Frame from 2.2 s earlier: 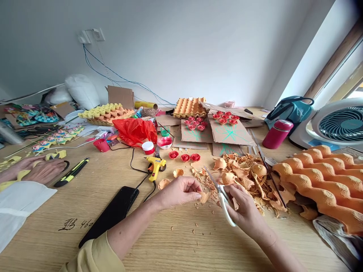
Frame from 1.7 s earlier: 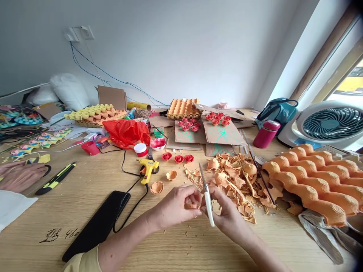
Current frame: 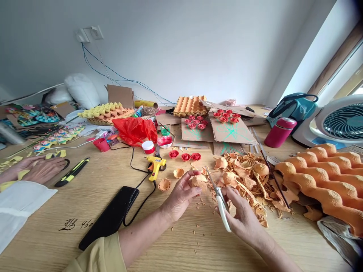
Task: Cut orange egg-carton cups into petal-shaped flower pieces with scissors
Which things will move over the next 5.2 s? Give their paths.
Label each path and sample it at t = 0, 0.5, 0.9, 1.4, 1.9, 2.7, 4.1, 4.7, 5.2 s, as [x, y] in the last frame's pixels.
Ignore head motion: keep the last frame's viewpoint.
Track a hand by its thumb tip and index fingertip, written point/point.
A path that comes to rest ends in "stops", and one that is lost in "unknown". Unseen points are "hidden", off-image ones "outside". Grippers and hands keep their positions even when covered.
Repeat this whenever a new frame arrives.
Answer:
white-handled scissors: [219, 198] [215, 200] [214, 202] [215, 204] [215, 205] [216, 204] [219, 197] [226, 193] [219, 192]
orange egg-carton cup: [198, 181] [193, 178] [197, 183] [198, 185] [199, 186] [197, 182] [198, 180] [208, 197] [202, 190]
left hand: [203, 189]/[199, 174] [200, 186]/[196, 172] [204, 191]/[198, 177] [205, 192]/[198, 179] [206, 192]/[199, 179] [205, 190]/[198, 176] [205, 188]/[200, 173] [212, 197]/[205, 195] [203, 192]/[206, 178]
right hand: [216, 204]/[220, 206] [212, 208]/[216, 208] [211, 210]/[212, 208] [213, 216]/[210, 212] [212, 217]/[209, 212] [214, 217]/[214, 217] [214, 204]/[218, 210] [213, 205]/[216, 198] [216, 202]/[215, 205]

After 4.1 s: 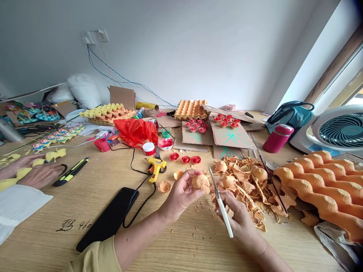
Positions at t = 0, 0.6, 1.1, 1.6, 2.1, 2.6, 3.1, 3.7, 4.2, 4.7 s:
white-handled scissors: [220, 200] [227, 196] [220, 195] [221, 199] [215, 200] [214, 200] [214, 201] [215, 204] stops
orange egg-carton cup: [200, 183] [209, 200] [203, 193] [205, 192] [199, 187] [199, 187] [200, 189] [201, 191] stops
left hand: [207, 191]/[201, 175] [214, 200]/[206, 197] [204, 194]/[207, 181] [206, 193]/[210, 186] [202, 185]/[199, 183] [203, 185]/[201, 186] [208, 191]/[208, 189] [210, 194]/[211, 193] [210, 194]/[210, 196] [207, 195]/[210, 196]
right hand: [215, 207]/[219, 213] [214, 208]/[217, 201] [217, 204]/[216, 208] [222, 201]/[214, 210] [216, 207]/[223, 210] [216, 207]/[219, 205] [214, 209]/[217, 205] [215, 215]/[220, 212] [216, 214]/[219, 208] [216, 216]/[222, 213]

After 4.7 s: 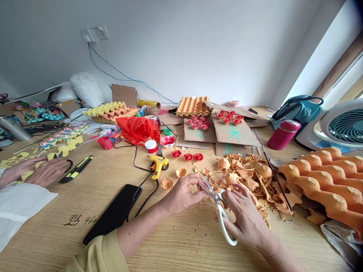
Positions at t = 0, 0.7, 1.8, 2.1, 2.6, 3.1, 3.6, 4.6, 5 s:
white-handled scissors: [218, 202] [217, 204] [220, 196] [222, 195] [231, 189] [224, 200] [221, 204] stops
orange egg-carton cup: [202, 190] [201, 192] [206, 204] [208, 205] [210, 196] [202, 184] [201, 182] [203, 185] [204, 187]
left hand: [209, 192]/[212, 193] [203, 193]/[207, 195] [215, 219]/[210, 203] [217, 217]/[213, 198] [219, 212]/[216, 189] [209, 195]/[206, 176] [207, 194]/[201, 175] [210, 193]/[202, 185] [212, 194]/[204, 186]
right hand: [218, 213]/[224, 210] [216, 215]/[223, 210] [213, 208]/[216, 204] [212, 210]/[216, 205] [216, 203]/[220, 194] [219, 206]/[224, 210] [216, 211]/[220, 215] stops

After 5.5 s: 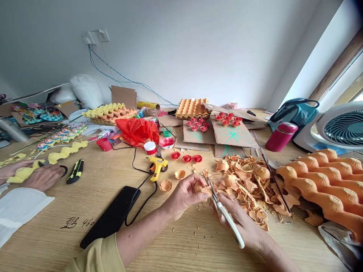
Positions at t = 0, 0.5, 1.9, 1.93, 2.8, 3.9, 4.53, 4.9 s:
white-handled scissors: [219, 206] [220, 206] [219, 207] [219, 207] [230, 193] [226, 200] [216, 198] [215, 199]
orange egg-carton cup: [204, 190] [204, 189] [199, 184] [199, 184] [209, 196] [207, 189] [200, 185] [201, 187]
left hand: [212, 196]/[204, 188] [211, 196]/[205, 187] [204, 188]/[198, 175] [204, 188]/[198, 175] [215, 202]/[207, 194] [206, 188]/[208, 182] [201, 183]/[201, 182] [207, 186]/[206, 185]
right hand: [216, 215]/[217, 217] [217, 214]/[219, 219] [216, 218]/[221, 223] [215, 218]/[221, 223] [217, 207]/[219, 201] [227, 200]/[219, 211] [216, 206]/[222, 208] [217, 208]/[219, 205]

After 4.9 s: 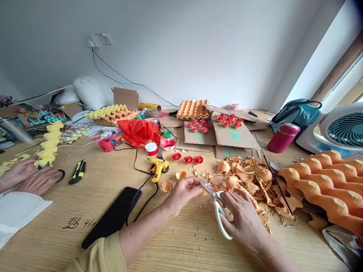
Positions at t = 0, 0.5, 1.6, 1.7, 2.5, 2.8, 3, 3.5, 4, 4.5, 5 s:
white-handled scissors: [217, 201] [217, 202] [218, 203] [217, 203] [220, 202] [230, 193] [225, 199] [228, 194] [236, 192] [228, 197] [220, 205]
orange egg-carton cup: [202, 188] [204, 190] [203, 192] [203, 193] [204, 193] [206, 204] [208, 215] [212, 215] [213, 199] [205, 189] [200, 184]
left hand: [208, 188]/[207, 187] [212, 191]/[212, 191] [210, 193]/[210, 194] [209, 193]/[209, 195] [206, 194]/[199, 183] [212, 206]/[207, 191] [217, 221]/[214, 202] [219, 207]/[212, 200] [222, 216]/[215, 193] [211, 199]/[207, 180] [206, 192]/[202, 178]
right hand: [218, 210]/[220, 207] [216, 215]/[220, 206] [216, 218]/[222, 210] [216, 218]/[223, 211] [219, 209]/[225, 216] [221, 206]/[222, 202] [214, 212]/[218, 208] [216, 211]/[219, 205] [220, 202]/[224, 195] [221, 206]/[221, 208] [215, 213]/[218, 217]

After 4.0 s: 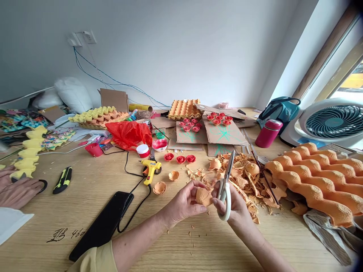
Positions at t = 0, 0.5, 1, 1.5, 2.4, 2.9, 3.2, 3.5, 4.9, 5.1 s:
white-handled scissors: [225, 187] [217, 193] [211, 201] stops
orange egg-carton cup: [204, 196] [196, 187] [191, 183] [187, 177] [193, 187] [194, 188] [194, 188] [194, 188] [189, 182] [190, 183]
left hand: [212, 211]/[206, 190] [201, 196]/[198, 178] [196, 190]/[192, 177] [193, 184]/[186, 173] [200, 194]/[194, 183] [201, 196]/[195, 184] [201, 195]/[195, 184] [200, 195]/[195, 184] [193, 186]/[189, 176] [194, 187]/[190, 175]
right hand: [210, 199]/[214, 192] [211, 202]/[212, 204] [206, 209]/[210, 213] [206, 211]/[209, 213] [208, 213]/[209, 217] [209, 214]/[209, 217] [210, 215]/[209, 219] [210, 214]/[209, 220] [206, 213]/[212, 221] [207, 210]/[213, 217]

